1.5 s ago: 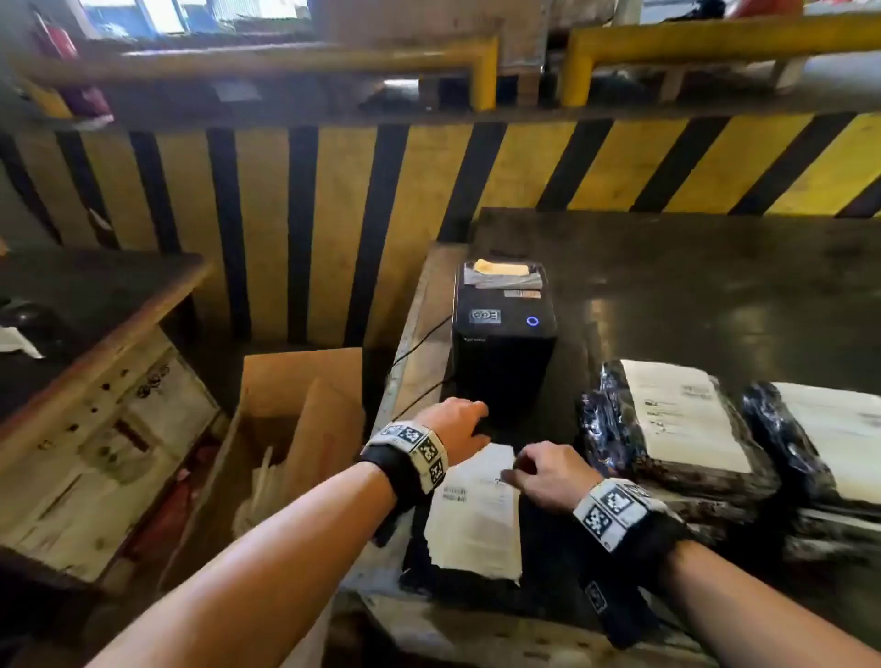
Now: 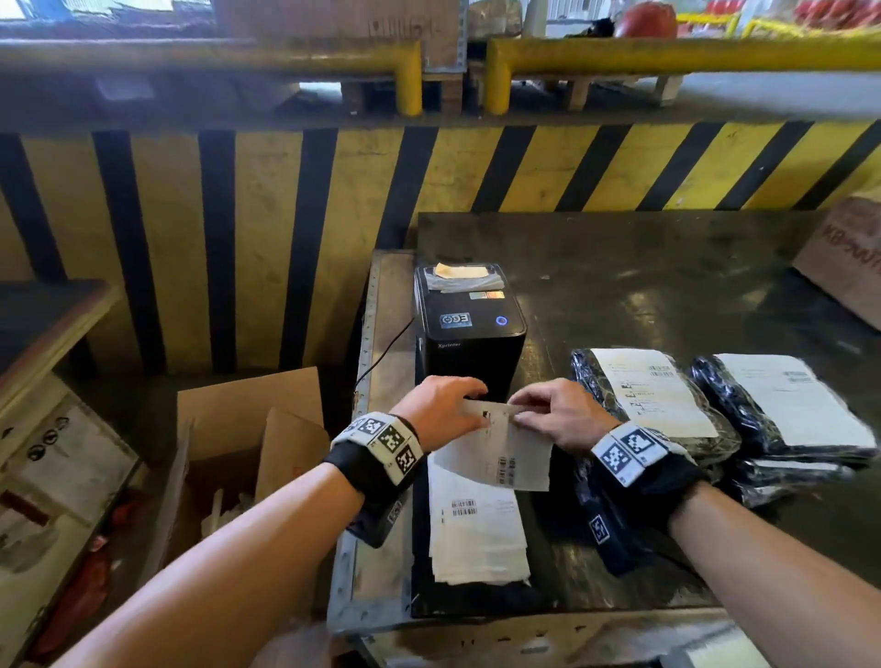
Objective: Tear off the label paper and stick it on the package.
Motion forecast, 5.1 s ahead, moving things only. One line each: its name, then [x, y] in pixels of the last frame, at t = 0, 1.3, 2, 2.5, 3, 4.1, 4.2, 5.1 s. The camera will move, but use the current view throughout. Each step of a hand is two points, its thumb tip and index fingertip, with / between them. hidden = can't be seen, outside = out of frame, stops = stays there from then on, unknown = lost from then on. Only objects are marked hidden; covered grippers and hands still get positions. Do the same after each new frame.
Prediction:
white barcode shipping label: [496, 449] [478, 332] [471, 359] [539, 391] [523, 389] [451, 326] [443, 327] [385, 395]
white label backing paper: hidden hidden hidden hidden hidden [550, 332] [550, 330] [489, 380]
left hand: [484, 414]/[485, 383] [470, 272]/[479, 256] [468, 281]/[475, 262] [526, 294]/[517, 304] [502, 307]/[507, 302] [394, 325]/[395, 319] [382, 329]/[384, 322] [368, 352]/[369, 348]
right hand: [514, 419]/[504, 413] [558, 313]/[550, 323] [547, 304]/[544, 313] [522, 311]/[516, 323] [529, 305]/[522, 313] [606, 322]/[611, 310] [614, 320]/[619, 309] [495, 372]/[495, 367]

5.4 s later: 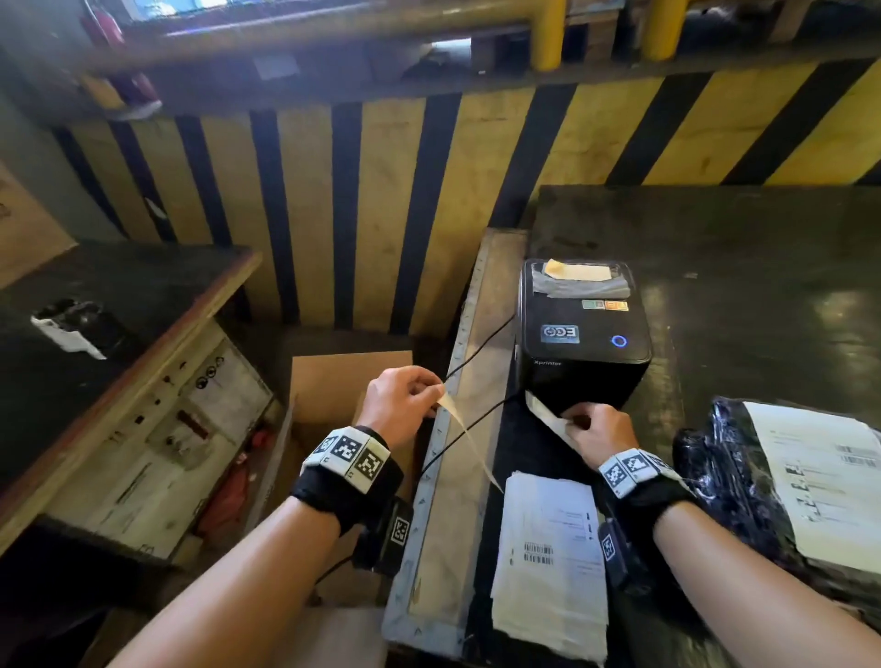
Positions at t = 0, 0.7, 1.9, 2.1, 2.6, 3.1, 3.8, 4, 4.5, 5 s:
white barcode shipping label: [469, 438] [522, 429] outside outside outside outside outside outside [864, 503] [864, 503]
white label backing paper: [551, 419] [563, 450] stops
left hand: [441, 383]/[441, 383] [520, 314]/[522, 319] [784, 443]/[779, 408] [784, 443]/[784, 409] [775, 448]/[763, 411] [777, 448]/[764, 410] [779, 452]/[765, 402] [814, 530]/[806, 460] [815, 540]/[799, 464] [808, 537]/[798, 464]
right hand: [570, 424]/[562, 418] [534, 385]/[538, 380] outside outside outside outside outside [833, 436]/[804, 404] [807, 412]/[776, 392] [792, 409]/[755, 402]

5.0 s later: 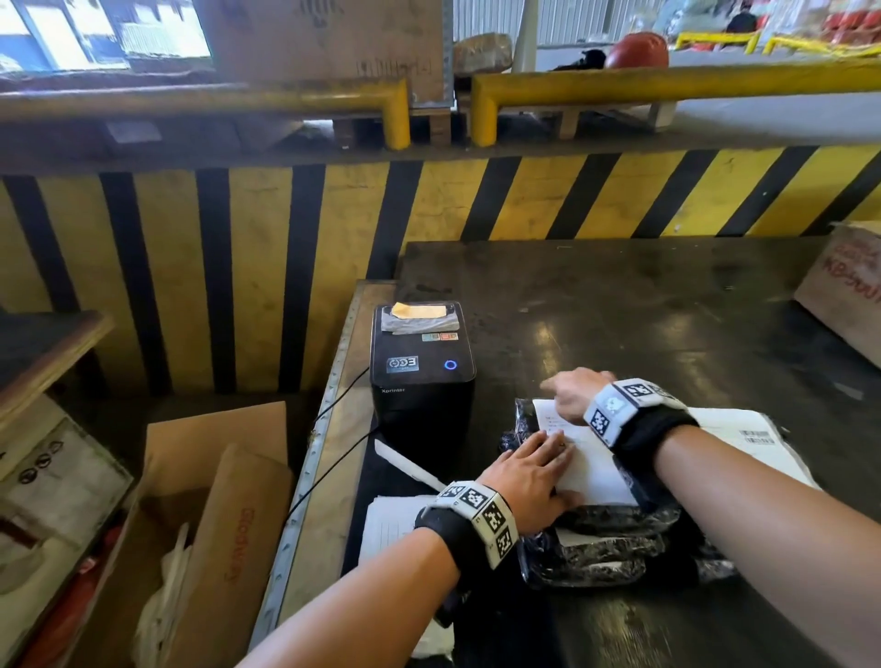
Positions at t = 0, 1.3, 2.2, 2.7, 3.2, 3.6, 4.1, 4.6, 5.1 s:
left hand: [575, 493]/[570, 439] [563, 519]/[567, 456] [565, 532]/[565, 455] [571, 523]/[564, 434] [568, 516]/[560, 436] stops
right hand: [562, 398]/[545, 399] [570, 448]/[569, 423] [569, 444]/[566, 448] [600, 455]/[593, 439] [599, 474]/[598, 456] [611, 487]/[598, 466] [581, 545]/[573, 490] [599, 527]/[596, 480] [634, 530]/[635, 489]

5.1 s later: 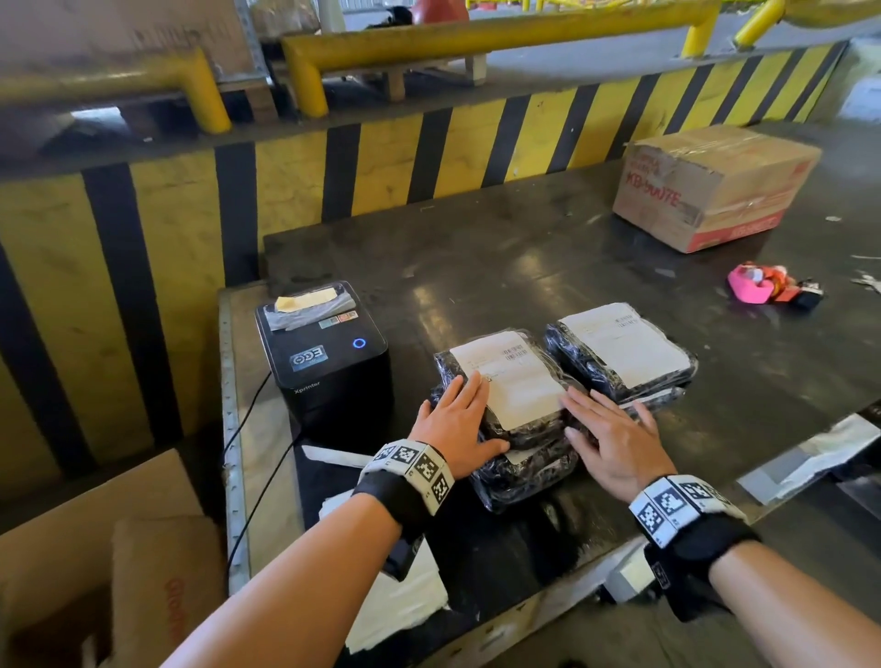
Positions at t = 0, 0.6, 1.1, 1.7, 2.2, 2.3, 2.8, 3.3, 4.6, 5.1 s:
white barcode shipping label: [511, 379] [512, 377] [512, 381] [446, 292] [430, 308] [430, 306] [435, 316] [441, 318] [416, 336] [416, 336]
black plastic-wrapped package: [511, 387] [511, 385] [512, 388] [449, 300] [435, 314] [435, 312] [438, 321] [444, 322] [414, 348] [414, 348]
white barcode shipping label: [395, 585] [395, 585] [395, 585] [395, 585] [395, 585] [395, 585] [395, 585] [395, 585] [395, 585] [394, 529]
left hand: [507, 440]/[486, 374] [451, 486]/[424, 433] [454, 501]/[430, 457] [432, 461]/[402, 425] [433, 463]/[402, 426] [433, 463]/[402, 426] [435, 467]/[402, 427] [437, 467]/[404, 427] [356, 583]/[338, 526] [358, 569]/[343, 524]
right hand: [565, 426]/[556, 393] [519, 387]/[553, 350] [524, 381]/[551, 340] [462, 282]/[478, 267] [439, 299]/[457, 288] [441, 299]/[456, 289] [450, 312]/[466, 305] [449, 306]/[457, 298] [416, 521]/[431, 536] [417, 518]/[417, 510]

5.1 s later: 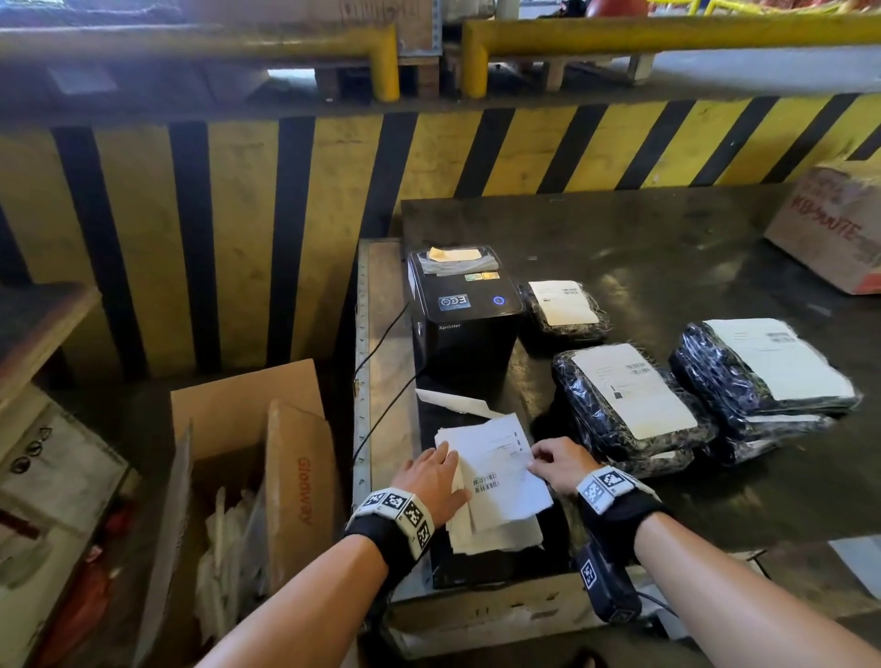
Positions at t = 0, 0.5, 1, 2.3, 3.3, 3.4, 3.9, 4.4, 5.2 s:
white barcode shipping label: [496, 471] [493, 471] [496, 467] [534, 436] [502, 394] [503, 387] [490, 363] stops
left hand: [469, 488]/[457, 450] [472, 494]/[461, 456] [467, 500]/[460, 457] [506, 401]/[507, 388] [511, 326]/[514, 312] [512, 324]/[515, 311] [479, 295]/[487, 292] [472, 290]/[481, 288] [468, 291]/[477, 286]
right hand: [527, 463]/[524, 458] [527, 463]/[533, 468] [523, 464]/[533, 467] [503, 390]/[501, 372] [531, 353]/[533, 358] [534, 347]/[535, 352] [563, 352]/[557, 363] [559, 343]/[550, 355] [548, 334]/[546, 343]

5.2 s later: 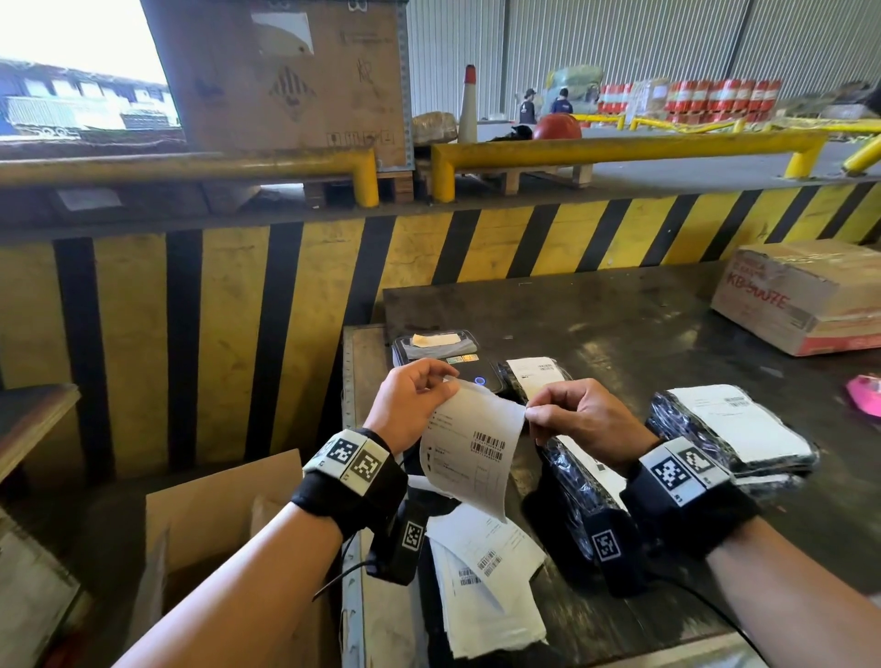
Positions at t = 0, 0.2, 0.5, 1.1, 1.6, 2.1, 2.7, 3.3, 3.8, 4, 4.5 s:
white barcode shipping label: [472, 446] [472, 449] [497, 448] [535, 475] [501, 449] [463, 409] [353, 442] [350, 492] [395, 458] [430, 441] [558, 422]
white label backing paper: hidden hidden hidden hidden hidden [522, 425] [540, 414] [473, 433] [464, 437] stops
left hand: [452, 377]/[459, 373] [456, 379]/[461, 369] [488, 380]/[475, 375] [504, 393]/[507, 397] [488, 382]/[497, 384] [425, 400]/[437, 394] [289, 432]/[294, 428] [320, 435]/[325, 430] [354, 401]/[366, 397] [390, 371]/[400, 371] [500, 386]/[499, 395]
right hand: [527, 414]/[526, 422] [524, 412]/[522, 419] [516, 406]/[515, 413] [515, 413]/[513, 416] [501, 402]/[504, 395] [539, 413]/[543, 400] [586, 376]/[587, 364] [468, 431]/[458, 422] [422, 424]/[420, 425] [431, 419]/[425, 415] [589, 410]/[584, 401]

